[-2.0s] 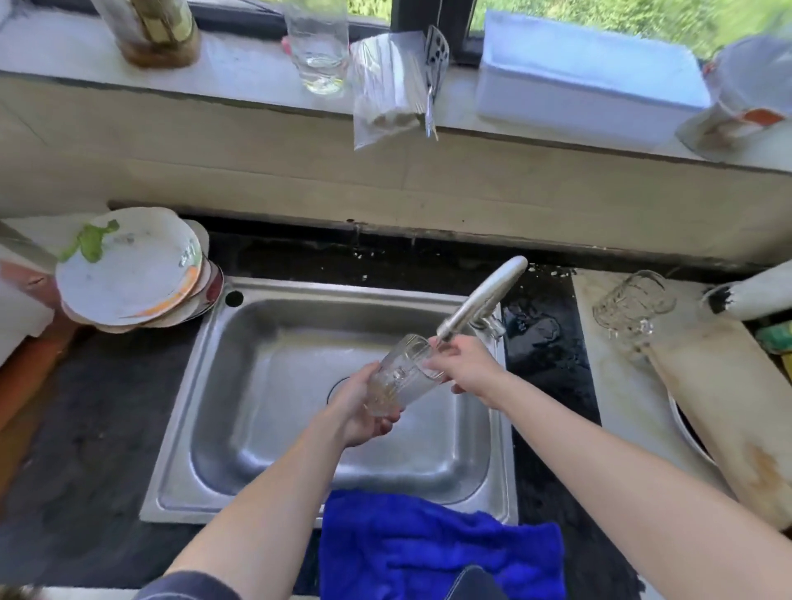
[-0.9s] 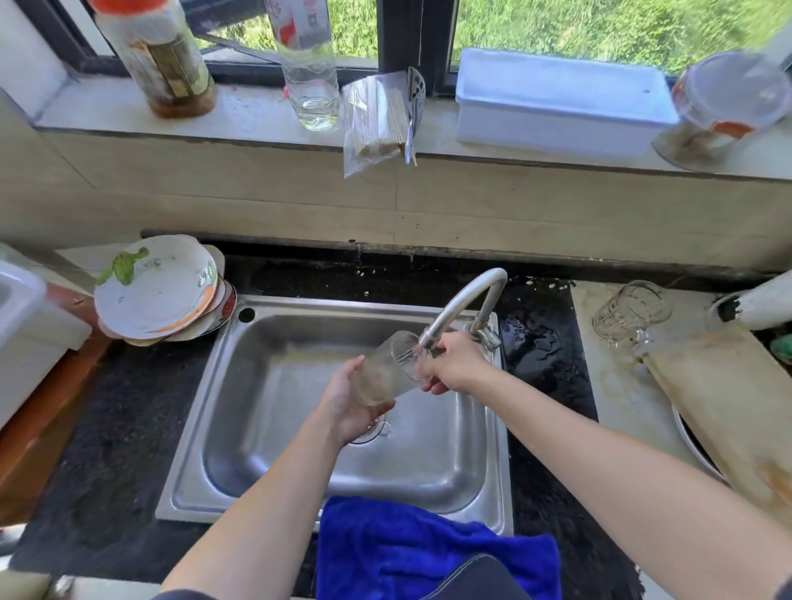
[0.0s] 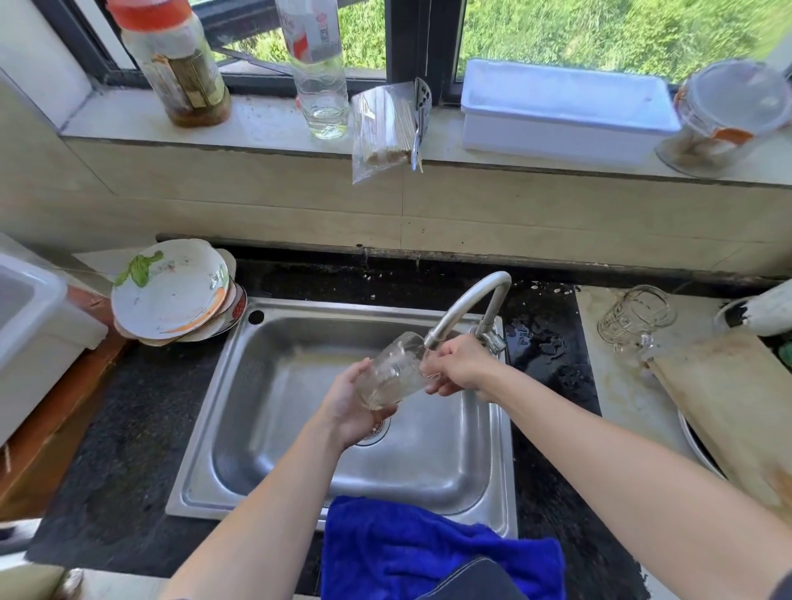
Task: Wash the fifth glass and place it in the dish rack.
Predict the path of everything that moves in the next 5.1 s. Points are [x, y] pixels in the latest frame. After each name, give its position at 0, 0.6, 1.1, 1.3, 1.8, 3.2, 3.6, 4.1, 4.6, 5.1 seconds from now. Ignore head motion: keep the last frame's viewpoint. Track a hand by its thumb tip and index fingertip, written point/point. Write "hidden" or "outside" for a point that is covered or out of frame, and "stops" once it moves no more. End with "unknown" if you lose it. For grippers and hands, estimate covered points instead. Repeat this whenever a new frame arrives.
clear ribbed glass mug: [394, 372] [393, 369] [431, 381] [433, 370] [405, 347] [413, 345] [403, 361] [403, 347] [409, 351] [408, 354]
left hand: [379, 361]/[395, 367] [377, 355]/[400, 378] [410, 366]/[416, 366] [409, 339]/[408, 360] [393, 354]/[385, 356] [402, 317]/[416, 326] [396, 334]/[408, 351] [386, 326]/[408, 337] [398, 329]/[416, 344] [388, 342]/[415, 358]
right hand: [420, 368]/[425, 373] [420, 357]/[428, 365] [428, 351]/[433, 355] [432, 342]/[434, 351] [416, 368]/[420, 370] [434, 372]/[408, 350] [448, 387]/[422, 372] [429, 377]/[421, 361] [424, 374]/[411, 348] [416, 374]/[421, 378]

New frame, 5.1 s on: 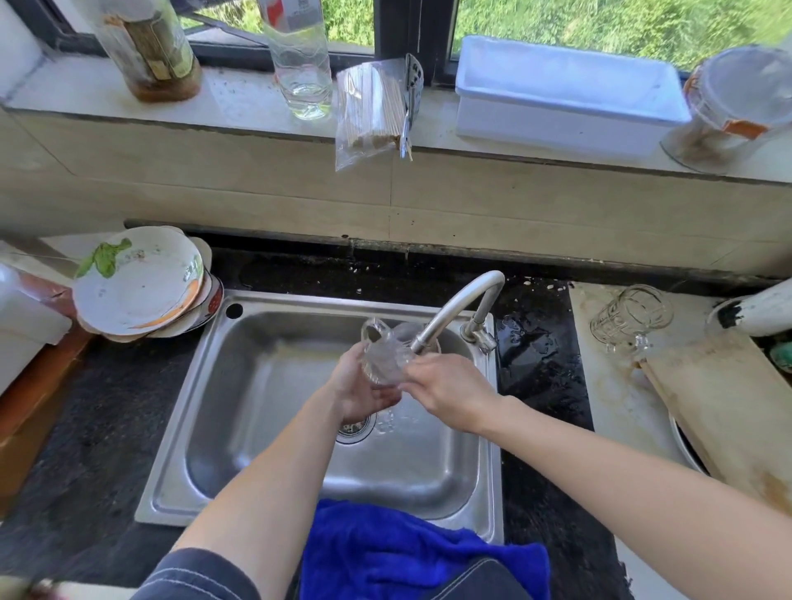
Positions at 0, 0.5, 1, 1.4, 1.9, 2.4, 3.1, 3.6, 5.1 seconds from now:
clear ribbed glass mug: [394, 355] [390, 362] [388, 370] [385, 365] [392, 364] [394, 371] [372, 381] [404, 388] [407, 360]
left hand: [373, 341]/[401, 357] [374, 347]/[382, 344] [376, 354]/[393, 365] [371, 343]/[385, 354] [373, 342]/[398, 363] [376, 345]/[394, 359] [365, 368]/[371, 384] [382, 359]/[396, 376] [390, 348]/[396, 356]
right hand: [402, 377]/[408, 380] [420, 392]/[394, 371] [390, 404]/[381, 392] [404, 387]/[393, 377] [393, 392]/[402, 383] [425, 393]/[389, 382] [416, 393]/[395, 394] [420, 366]/[409, 382] [429, 334]/[427, 351]

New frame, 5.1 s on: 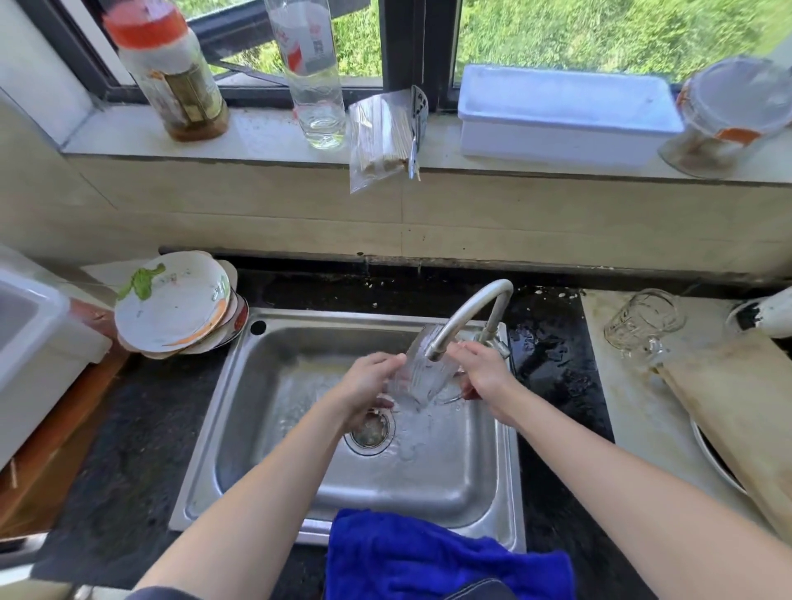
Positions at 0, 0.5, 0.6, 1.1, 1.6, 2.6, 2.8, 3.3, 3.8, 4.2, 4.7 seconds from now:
clear ribbed glass mug: [422, 369] [421, 380] [430, 369] [433, 379] [440, 386] [412, 375] [431, 377] [429, 371] [408, 378] stops
left hand: [406, 357]/[411, 365] [404, 336]/[407, 343] [436, 348]/[408, 329] [429, 348]/[415, 332] [421, 329]/[416, 361] [398, 379]/[407, 376] [413, 376]/[419, 374] [422, 385]/[416, 381] [400, 380]/[403, 391] [416, 391]/[418, 393] [390, 367]/[392, 383]
right hand: [442, 342]/[442, 360] [450, 352]/[448, 374] [456, 344]/[452, 363] [459, 353]/[452, 378] [457, 363]/[455, 372] [415, 355]/[419, 348] [440, 334]/[432, 337] [431, 343]/[422, 342] [418, 342]/[411, 346] [444, 329]/[431, 343] [415, 346]/[422, 345]

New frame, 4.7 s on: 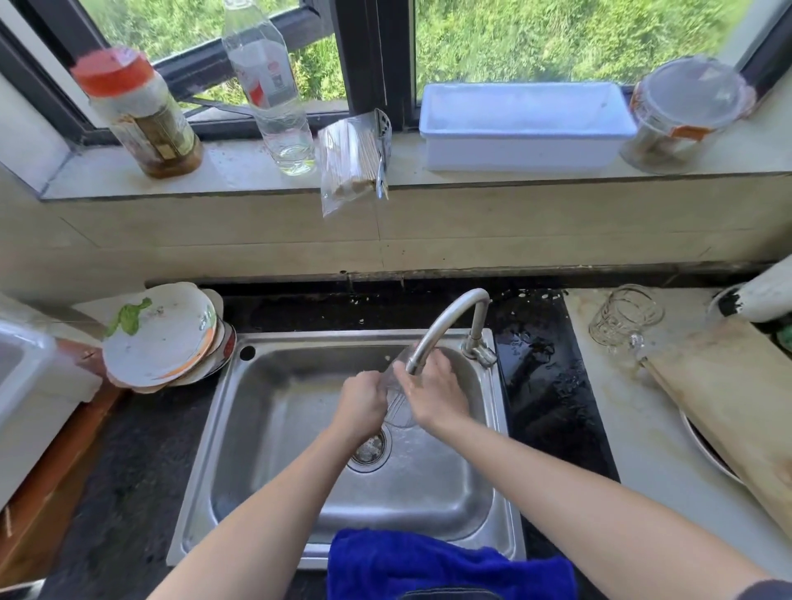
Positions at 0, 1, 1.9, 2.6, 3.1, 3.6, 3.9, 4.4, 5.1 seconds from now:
clear ribbed glass mug: [398, 390] [398, 389] [389, 393] [398, 405] [392, 390] [443, 392] [426, 409] [442, 418] hidden
left hand: [375, 383]/[379, 399] [371, 405]/[388, 412] [366, 416]/[376, 423] [375, 391]/[375, 403] [358, 389]/[366, 399] [415, 360]/[411, 361] [390, 389]/[392, 407] [408, 401]/[405, 408] outside
right hand: [398, 361]/[406, 359] [431, 364]/[426, 364] [402, 366]/[408, 380] [403, 369]/[403, 368] [397, 383]/[401, 386] [457, 387]/[474, 404] [421, 405]/[417, 422] [457, 417]/[469, 439] outside

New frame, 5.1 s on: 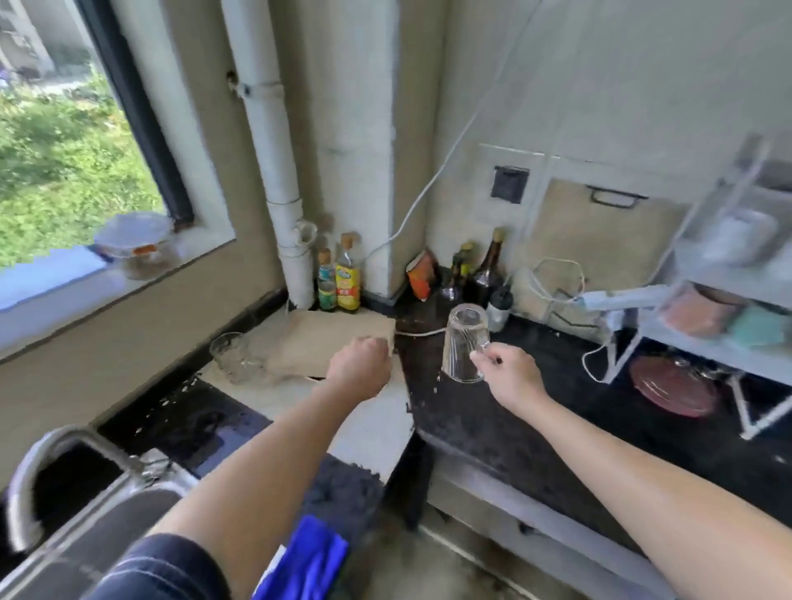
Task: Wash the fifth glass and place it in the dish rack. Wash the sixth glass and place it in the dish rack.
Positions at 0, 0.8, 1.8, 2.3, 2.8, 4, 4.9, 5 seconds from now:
clear ribbed glass mug: [465, 343] outside outside outside outside hidden hidden hidden
clear patterned glass mug: [231, 356] hidden hidden hidden hidden [228, 359] [183, 475] [163, 531]
left hand: [384, 350]/[383, 354] outside outside outside [704, 427]/[689, 428] [230, 434]/[229, 444] [125, 563]/[133, 571] [106, 585]/[121, 589]
right hand: [474, 352]/[488, 376] outside outside outside outside [247, 366]/[247, 350] [141, 475]/[160, 432] [112, 525]/[141, 480]

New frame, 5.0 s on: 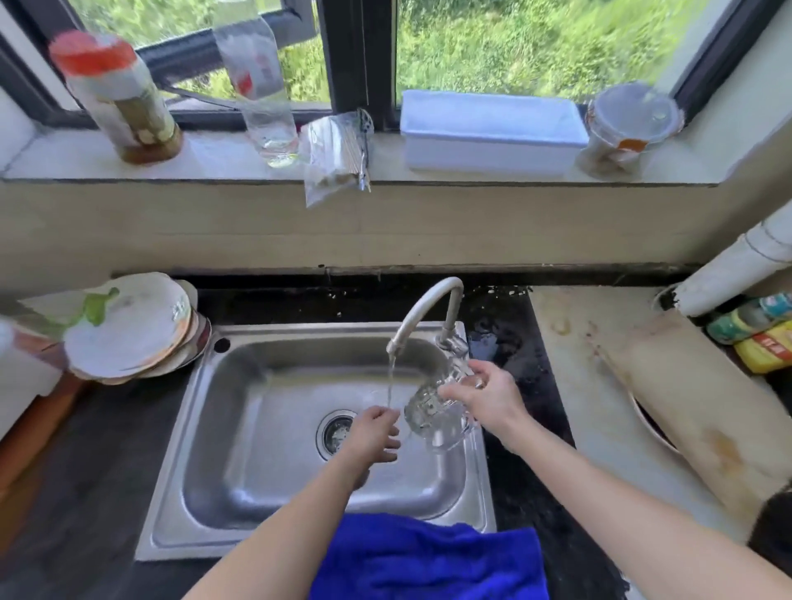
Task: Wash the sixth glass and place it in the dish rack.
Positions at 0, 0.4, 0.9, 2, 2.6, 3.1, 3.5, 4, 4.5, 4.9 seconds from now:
clear patterned glass mug: [441, 405] [372, 411] [373, 398] [363, 388] [371, 389] [376, 387] [374, 385] [394, 370] [395, 367] [394, 353]
left hand: [399, 412]/[402, 422] [353, 404]/[376, 411] [345, 409]/[356, 386] [347, 378]/[362, 399] [358, 383]/[376, 387] [343, 365]/[355, 378] [339, 368]/[340, 382] [357, 383]/[369, 385] [370, 396]/[382, 379] [378, 376]/[383, 359]
right hand: [438, 391]/[464, 362] [381, 377]/[390, 386] [402, 397]/[402, 400] [384, 379]/[394, 387] [394, 370]/[400, 378] [409, 378]/[406, 382] [390, 350]/[384, 374] [380, 381]/[394, 345] [398, 384]/[411, 338] [409, 380]/[399, 369]

